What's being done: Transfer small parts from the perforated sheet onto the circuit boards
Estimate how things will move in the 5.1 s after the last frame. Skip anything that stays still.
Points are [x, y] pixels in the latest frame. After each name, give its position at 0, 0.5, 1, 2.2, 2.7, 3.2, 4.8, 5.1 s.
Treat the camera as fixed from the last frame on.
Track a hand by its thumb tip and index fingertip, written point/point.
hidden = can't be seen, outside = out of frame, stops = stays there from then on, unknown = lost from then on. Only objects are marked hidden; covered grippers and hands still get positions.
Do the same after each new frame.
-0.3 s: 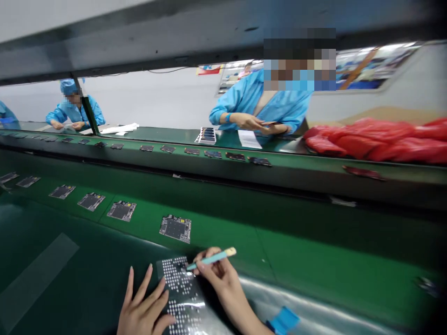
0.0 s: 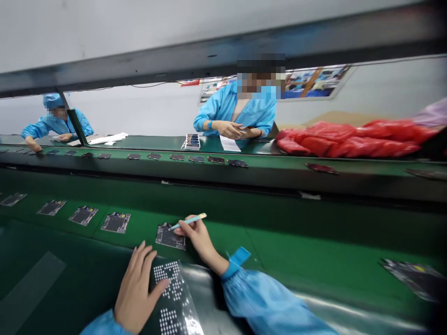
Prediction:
light blue tweezers: [187, 221] [189, 219] [199, 220] [189, 305] [189, 298] [195, 227] [203, 293] [196, 317]
clear sheet with white dots: [173, 299] [180, 302] [180, 302] [174, 310] [176, 312] [174, 299] [175, 306] [174, 313]
left hand: [164, 278]/[160, 254] [184, 256]/[178, 236] [199, 258]/[186, 235] [163, 323]/[157, 290] [162, 321]/[158, 289] [172, 307]/[166, 289] [163, 330]/[161, 299] [166, 334]/[163, 301]
right hand: [180, 221]/[188, 221] [180, 217]/[189, 218] [191, 219]/[200, 219] [180, 309]/[181, 311] [179, 302]/[184, 302] [187, 228]/[194, 227] [195, 299]/[198, 293] [188, 321]/[186, 320]

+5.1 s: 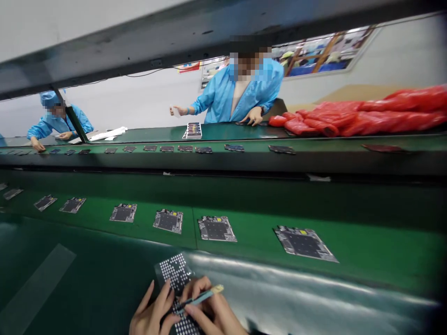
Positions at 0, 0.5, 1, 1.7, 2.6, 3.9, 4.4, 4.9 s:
light blue tweezers: [200, 298] [201, 299] [215, 228] [212, 209] [202, 274] [220, 221] [209, 208] [230, 207]
clear sheet with white dots: [180, 296] [180, 296] [183, 290] [190, 288] hidden [187, 290] [202, 288] [202, 288]
left hand: [173, 314]/[168, 285] [175, 313]/[172, 288] [177, 308]/[169, 273] [199, 238]/[197, 230] unknown
right hand: [192, 302]/[190, 301] [191, 300]/[193, 302] [207, 227]/[215, 227] [202, 207]/[211, 207] [194, 273]/[199, 270] [209, 219]/[218, 221] [202, 206]/[209, 206] [217, 203]/[228, 205]

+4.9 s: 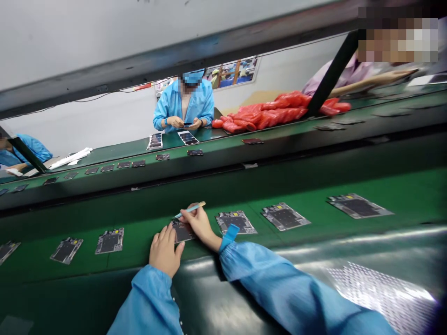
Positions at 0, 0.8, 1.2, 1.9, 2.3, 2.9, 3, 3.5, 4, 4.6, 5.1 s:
light blue tweezers: [190, 209] [174, 298] [179, 296] [177, 311] [168, 227] [166, 215] [168, 214] [189, 208] [178, 287] [179, 309] [183, 317]
clear sheet with white dots: [176, 309] [160, 310] [160, 309] [158, 311] [164, 303] [165, 297] [165, 297] [165, 297] [169, 308] [167, 309] [161, 311]
left hand: [179, 241]/[177, 228] [155, 328]/[147, 296] outside/[147, 309] [154, 334]/[144, 305] [152, 310]/[150, 290] [160, 245]/[158, 243] [162, 244]/[159, 244] [167, 240]/[165, 238] [156, 333]/[152, 305] outside/[148, 300] outside/[146, 307]
right hand: [179, 208]/[189, 208] [165, 304]/[167, 306] [171, 298]/[172, 301] [169, 317]/[171, 325] [159, 228]/[169, 226] [158, 213]/[166, 212] [160, 213]/[168, 212] [179, 205]/[187, 209] [168, 292]/[174, 288] [170, 318]/[170, 316] [174, 324]/[175, 324]

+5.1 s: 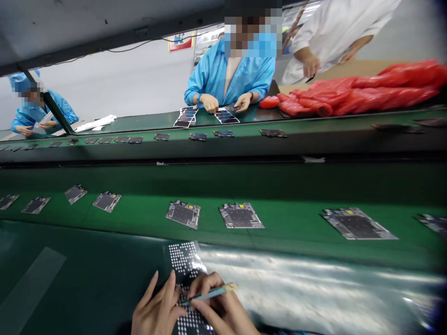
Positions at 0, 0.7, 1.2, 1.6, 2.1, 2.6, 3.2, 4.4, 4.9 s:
light blue tweezers: [208, 295] [209, 195] [215, 194] [223, 195] [237, 195] [270, 191] [210, 294] [192, 189] [201, 189]
clear sheet with white dots: [189, 286] [203, 281] [203, 281] [203, 281] [203, 281] [203, 281] [190, 283] [185, 268] [185, 268]
left hand: [181, 307]/[174, 278] [193, 238]/[190, 222] [204, 228]/[200, 220] [215, 230]/[210, 215] [229, 234]/[223, 214] [223, 226]/[220, 204] [185, 313]/[182, 277] [182, 214]/[178, 202] [193, 214]/[189, 206]
right hand: [197, 299]/[199, 299] [197, 190]/[208, 191] [206, 193]/[214, 192] [214, 193]/[223, 193] [225, 193]/[236, 193] [256, 185]/[264, 190] [198, 299]/[197, 297] [183, 187]/[191, 187] [194, 187]/[203, 188]

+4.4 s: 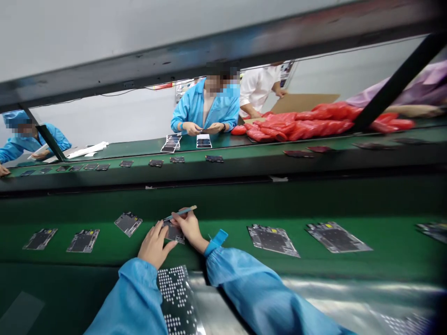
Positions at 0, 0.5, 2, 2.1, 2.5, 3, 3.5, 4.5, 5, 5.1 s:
light blue tweezers: [180, 213] [188, 212] hidden [196, 332] [220, 230] [196, 218] [203, 219] [196, 322] outside outside
clear sheet with white dots: [177, 302] [177, 302] [179, 323] [177, 320] [183, 308] [183, 308] [183, 308] [176, 318] [179, 323] [179, 322]
dark circuit board: [128, 223] [128, 223] [128, 223] [128, 223] [172, 224] [189, 242] [204, 242] [226, 248] stops
left hand: [172, 240]/[168, 227] [183, 239]/[178, 230] outside/[170, 309] outside/[168, 311] [177, 246]/[172, 231] [197, 261]/[185, 239] [200, 259]/[194, 240] outside/[166, 325] outside/[160, 317] outside/[161, 321]
right hand: [171, 211]/[179, 211] [181, 211]/[190, 211] unknown

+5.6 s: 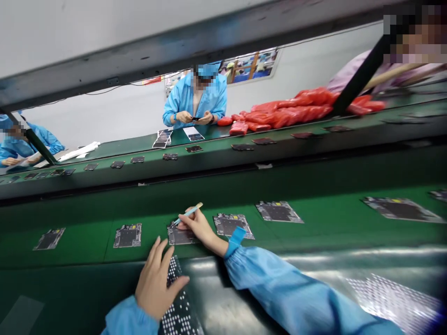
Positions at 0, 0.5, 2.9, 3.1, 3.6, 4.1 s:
light blue tweezers: [186, 215] [195, 214] [203, 323] [206, 244] [200, 212] [210, 211]
clear sheet with white dots: [177, 299] [177, 299] [181, 315] [180, 314] [186, 303] hidden
left hand: [181, 277]/[173, 249] [192, 253]/[188, 233] outside/[173, 319] outside/[179, 320] [200, 252]/[192, 232] [209, 250]/[201, 229]
right hand: [179, 212]/[188, 211] [187, 213]/[195, 212] [191, 332]/outside [192, 245]/[203, 245] [192, 211]/[201, 209] [201, 210]/[210, 208]

